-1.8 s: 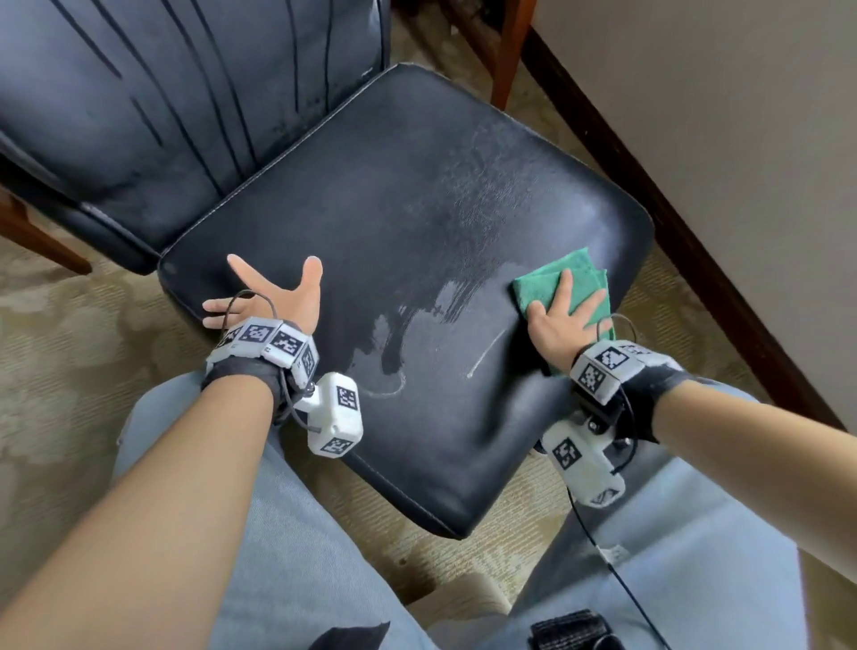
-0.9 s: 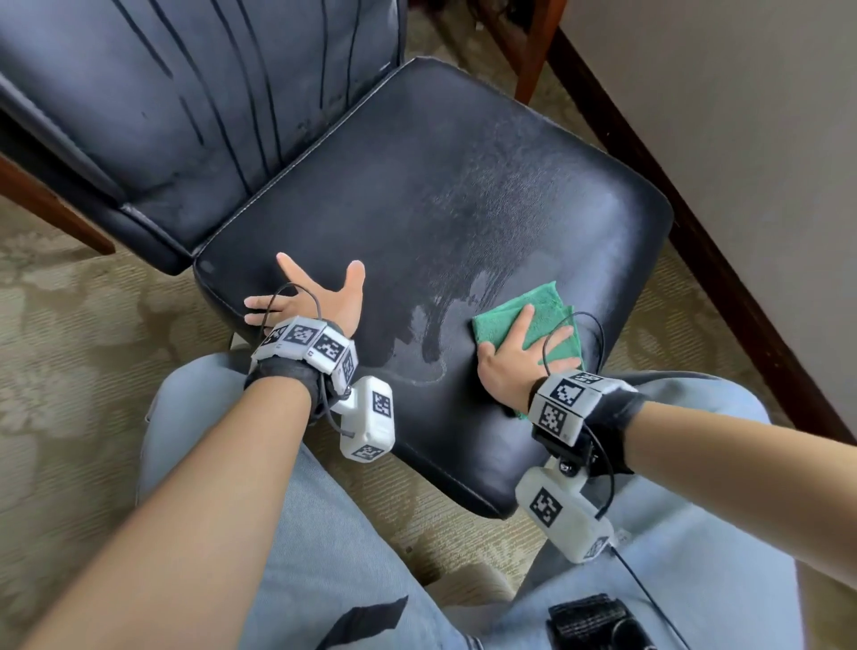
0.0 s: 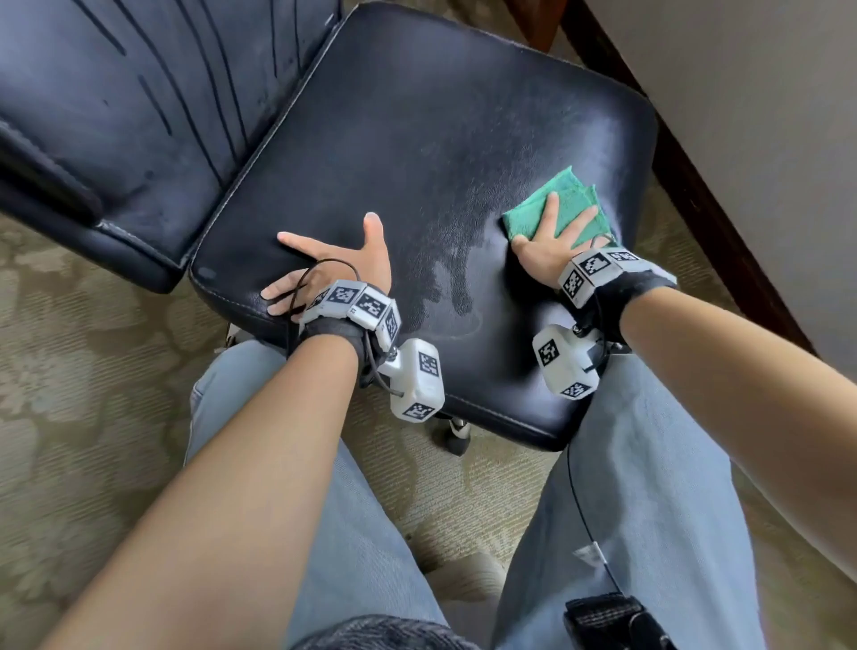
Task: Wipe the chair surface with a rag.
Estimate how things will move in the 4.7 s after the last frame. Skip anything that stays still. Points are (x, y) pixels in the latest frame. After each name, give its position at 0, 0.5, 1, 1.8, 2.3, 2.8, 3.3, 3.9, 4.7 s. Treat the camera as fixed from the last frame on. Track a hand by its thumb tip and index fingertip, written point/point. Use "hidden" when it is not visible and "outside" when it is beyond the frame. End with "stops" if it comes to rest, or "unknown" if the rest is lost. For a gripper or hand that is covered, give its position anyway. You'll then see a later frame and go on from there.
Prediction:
green cleaning rag: (556, 217) (520, 278) (548, 209) (515, 215) (419, 344) (391, 309) (303, 279) (395, 355) (307, 254)
left hand: (367, 211)/(279, 238) (360, 235)/(278, 227) (351, 251)/(280, 235) (341, 256)/(271, 236) (314, 264)/(237, 254) (261, 267)/(193, 258) (228, 297)/(199, 253) (229, 299)/(197, 255) (250, 281)/(197, 252)
right hand: (517, 241)/(552, 199) (483, 312)/(488, 262) (509, 229)/(516, 193) (480, 245)/(468, 208) (438, 388)/(401, 360) (403, 357)/(380, 338) (300, 320)/(255, 282) (411, 411)/(389, 396) (303, 292)/(272, 253)

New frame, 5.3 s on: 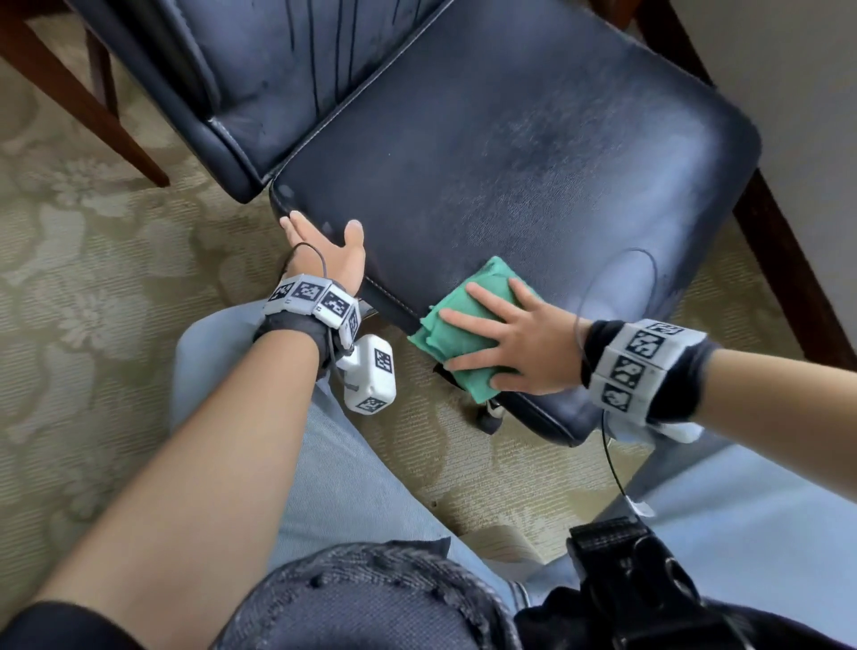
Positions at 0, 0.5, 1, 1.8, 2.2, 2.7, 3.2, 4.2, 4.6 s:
green cleaning rag: (477, 328) (599, 285) (578, 332) (585, 331) (587, 333) (547, 375) (553, 356) (536, 374) (499, 260)
black leather swivel chair: (449, 154) (443, 155) (433, 155) (444, 150) (439, 140) (441, 137) (446, 138) stops
left hand: (349, 222)/(288, 211) (351, 220)/(289, 211) (360, 224)/(292, 214) (505, 252)/(483, 201) (589, 362)/(637, 338) (515, 391)/(542, 400) (525, 386)/(552, 388) (508, 396)/(539, 407) (517, 298)/(533, 245)
right hand: (499, 385)/(473, 369) (590, 313)/(577, 265) (556, 349)/(576, 289) (669, 293)/(681, 258) (678, 269)/(688, 239) (668, 286)/(679, 247) (672, 290)/(682, 247) (666, 294)/(677, 252) (663, 290)/(677, 252)

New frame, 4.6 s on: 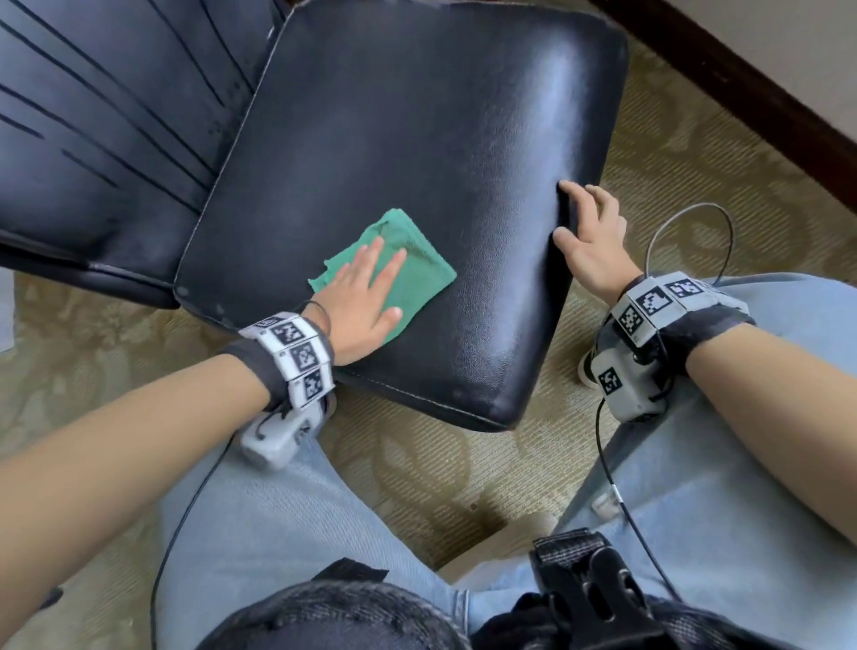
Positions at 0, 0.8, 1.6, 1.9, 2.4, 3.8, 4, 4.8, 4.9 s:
green cleaning rag: (386, 272) (502, 384) (451, 199) (464, 263) (460, 258) outside outside outside outside
black leather swivel chair: (328, 168) (323, 168) (322, 184) (311, 187) (311, 187) (207, 128) (193, 117) (127, 24) (133, 18)
left hand: (400, 305)/(401, 248) (469, 420)/(488, 416) (485, 236)/(493, 182) (465, 293)/(505, 268) (387, 240)/(408, 222) outside outside unknown
right hand: (556, 235)/(560, 189) (562, 227)/(557, 185) (562, 222)/(556, 185) (548, 198)/(553, 179) (489, 215)/(490, 198) outside outside outside outside

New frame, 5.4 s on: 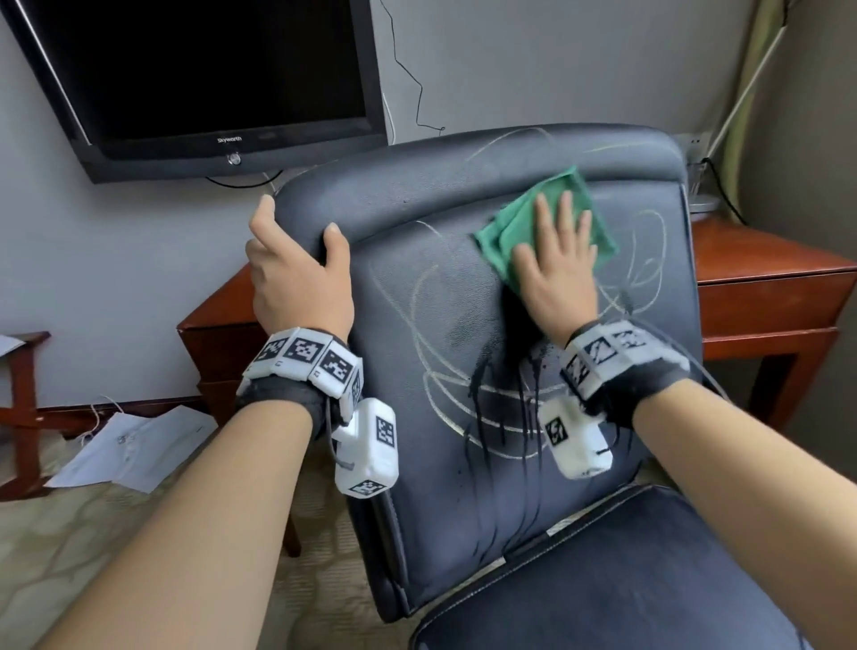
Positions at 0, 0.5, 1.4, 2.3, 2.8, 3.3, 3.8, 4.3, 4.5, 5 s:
green cleaning rag: (545, 233) (530, 155) (604, 144) (818, 143) (819, 228) (720, 179) (841, 220) outside outside outside
black leather swivel chair: (525, 442) (528, 439) (574, 467) (693, 564) (684, 556) (666, 545) (664, 539) stops
left hand: (327, 226)/(268, 202) (331, 225)/(274, 201) (354, 232)/(286, 204) (440, 263)/(357, 213) (544, 227)/(470, 131) (568, 251)/(463, 150) (569, 257)/(462, 154) (587, 245)/(460, 164) (589, 246)/(458, 164) (597, 235)/(465, 162)
right hand: (516, 243)/(537, 196) (513, 144)/(529, 109) (539, 145)/(567, 104) (745, 138)/(741, 101) (764, 273)/(762, 176) (680, 213)/(668, 125) (778, 249)/(787, 165) outside outside outside

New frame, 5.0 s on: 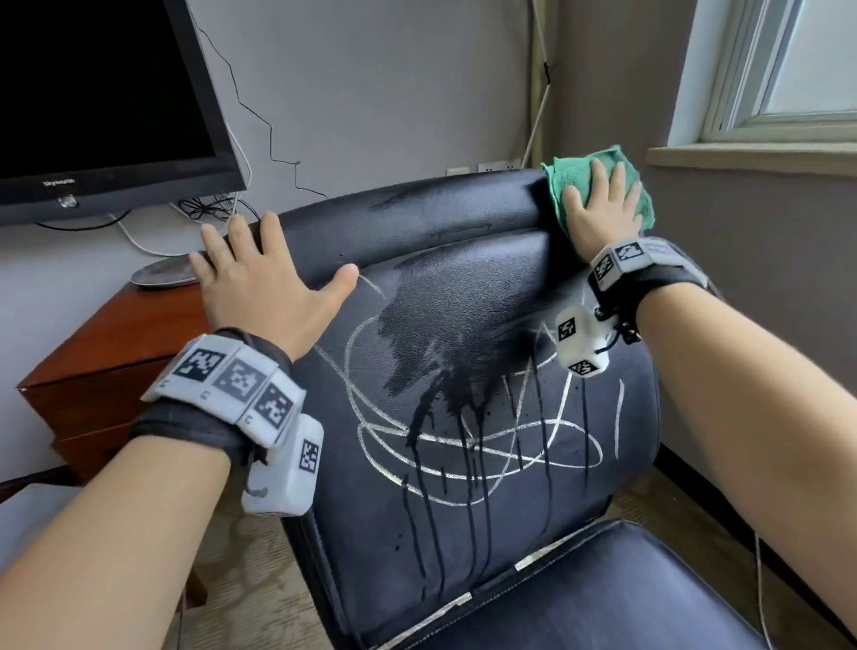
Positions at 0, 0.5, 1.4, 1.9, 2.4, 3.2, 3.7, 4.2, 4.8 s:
green cleaning rag: (597, 198) (534, 255) (571, 244) (426, 264) (378, 246) (333, 286) (313, 309) (267, 273) (268, 312)
black leather swivel chair: (489, 469) (482, 486) (472, 480) (476, 487) (467, 486) (451, 504) (454, 503) (457, 506) (462, 507)
left hand: (348, 266)/(262, 222) (340, 257)/(269, 212) (333, 287)/(269, 207) (334, 297)/(269, 205) (335, 303)/(266, 207) (292, 332)/(223, 215) (247, 345)/(208, 227) (242, 358)/(202, 238) (134, 303)/(202, 230)
right hand: (566, 189)/(592, 162) (511, 264)/(529, 224) (550, 247)/(567, 217) (414, 277)/(398, 224) (356, 264)/(332, 211) (322, 310)/(285, 258) (310, 348)/(260, 305) (247, 306)/(208, 260) (250, 355)/(214, 311)

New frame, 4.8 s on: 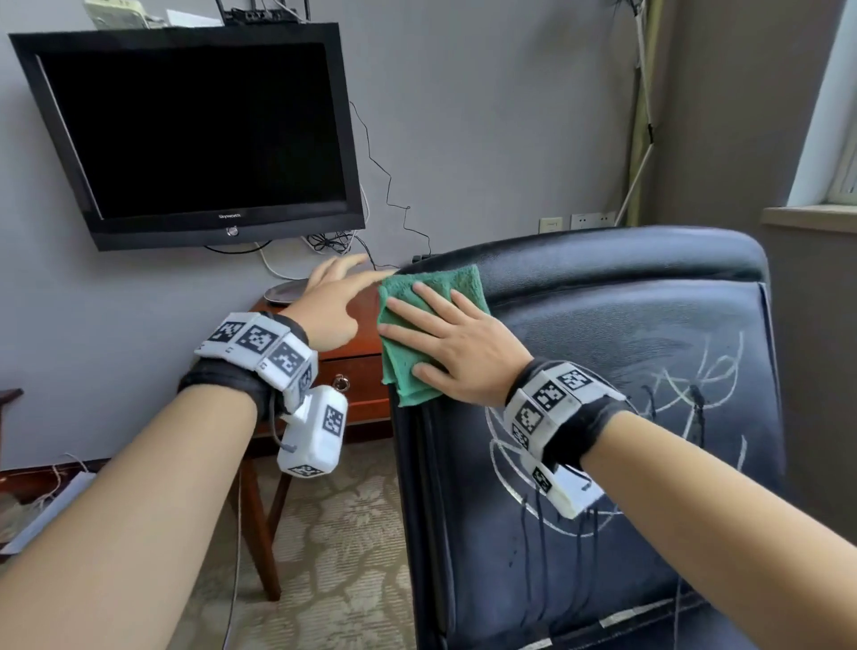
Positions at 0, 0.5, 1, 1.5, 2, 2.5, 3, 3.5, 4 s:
green cleaning rag: (431, 332) (430, 385) (476, 282) (474, 340) (476, 350) (600, 315) (552, 364) (558, 325) (602, 331)
left hand: (335, 314)/(385, 264) (385, 279)/(398, 274) (376, 271)/(420, 255) (386, 285)/(419, 264) (430, 299)/(417, 261) (450, 303)/(418, 266) (461, 301)/(417, 268) (463, 313)/(418, 269) (478, 310)/(421, 241)
right hand: (416, 365)/(388, 327) (426, 431)/(397, 408) (445, 282)/(436, 244) (458, 377)/(442, 333) (449, 372)/(445, 317) (587, 315)/(594, 281) (523, 392)/(522, 335) (551, 325)/(534, 297) (577, 344)/(578, 300)

